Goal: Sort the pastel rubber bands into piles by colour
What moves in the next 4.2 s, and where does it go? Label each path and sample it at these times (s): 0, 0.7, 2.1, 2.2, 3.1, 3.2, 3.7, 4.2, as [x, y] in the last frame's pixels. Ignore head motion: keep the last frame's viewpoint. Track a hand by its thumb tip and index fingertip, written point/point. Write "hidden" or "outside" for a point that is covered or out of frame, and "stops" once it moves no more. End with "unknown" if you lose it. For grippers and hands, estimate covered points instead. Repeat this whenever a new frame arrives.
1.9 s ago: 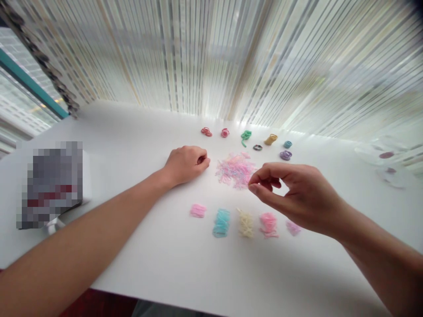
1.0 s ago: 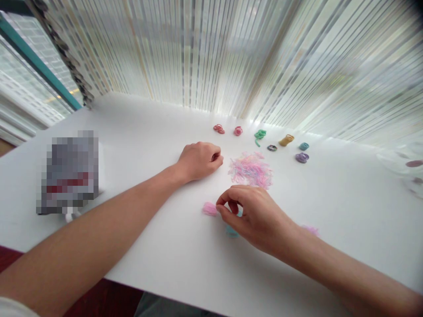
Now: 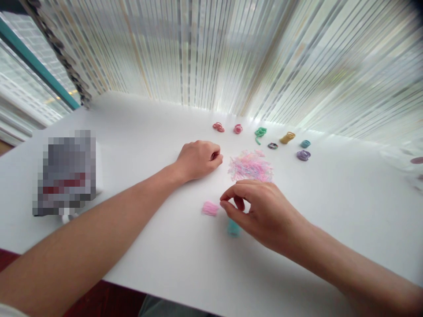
right hand: [226, 202]/[222, 207] [322, 137]/[321, 145] [286, 159]/[281, 170] [286, 159]/[282, 170] [274, 166]/[270, 166] [274, 166]/[271, 167] [279, 164]/[276, 167] [277, 190]/[276, 198]

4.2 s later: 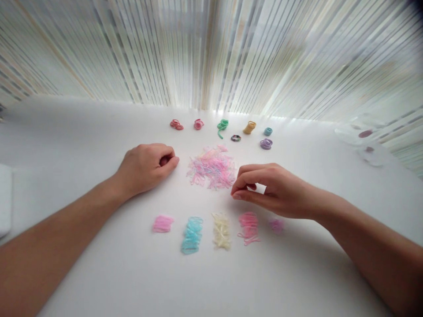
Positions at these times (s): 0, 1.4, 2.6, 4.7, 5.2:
lilac rubber band: [226, 195] [226, 198] [271, 187] [280, 223] [283, 220]
right hand: [235, 192]/[236, 200] [236, 193]/[238, 201] [281, 190]/[285, 194] [290, 224]/[289, 228] [294, 220]/[295, 226]

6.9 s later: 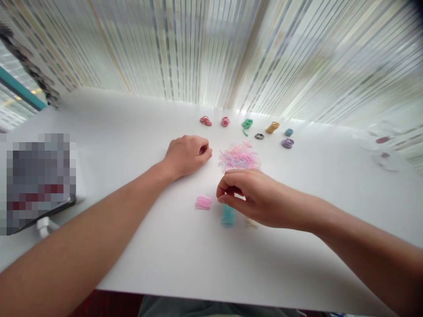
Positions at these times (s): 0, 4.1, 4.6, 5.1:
lilac rubber band: [213, 198] [312, 205] [314, 209] [312, 214]
right hand: [223, 198]/[222, 204] [324, 206]/[330, 213] [326, 210]/[331, 216] [319, 212]/[327, 220]

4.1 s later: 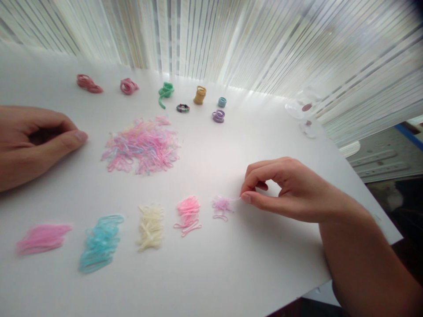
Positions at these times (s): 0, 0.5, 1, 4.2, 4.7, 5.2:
lilac rubber band: [233, 198] [233, 205] [224, 217] [223, 191] [222, 193] hidden
right hand: [244, 198]/[249, 205] [245, 203]/[248, 211] [232, 213]/[239, 223] [226, 197]/[224, 195] [229, 197]/[228, 197] [229, 195]/[217, 194]

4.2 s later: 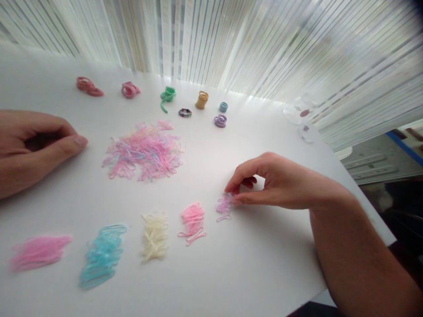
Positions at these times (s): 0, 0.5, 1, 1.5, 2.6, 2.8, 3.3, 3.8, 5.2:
right hand: [231, 204]/[228, 201] [234, 203]/[231, 203] [234, 202]/[221, 201] [223, 182]/[220, 185] [187, 117]/[190, 132] [188, 120]/[189, 132] [186, 127]/[187, 137] [189, 135]/[184, 140] [184, 133]/[183, 137]

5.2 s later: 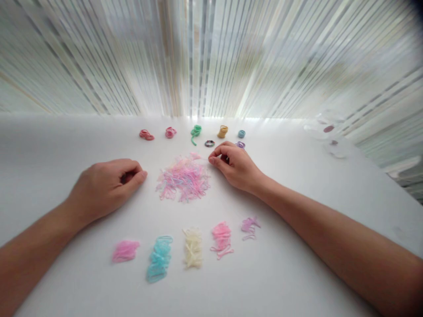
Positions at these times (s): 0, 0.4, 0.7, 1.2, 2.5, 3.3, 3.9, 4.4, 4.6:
pale lilac rubber band: [206, 160] [206, 161] [210, 162] [251, 152] [252, 235] hidden hidden hidden hidden
left hand: [146, 176]/[137, 184] [146, 175]/[137, 184] [146, 177]/[139, 185] [146, 175]/[139, 183] [142, 174]/[138, 174] [145, 176]/[137, 182] stops
right hand: [212, 161]/[211, 164] [214, 161]/[212, 164] [215, 162]/[216, 165] [255, 156]/[258, 157] [263, 231]/[260, 237] [263, 196]/[266, 202] [224, 175]/[226, 176] [211, 178]/[214, 174] [208, 179]/[213, 177]

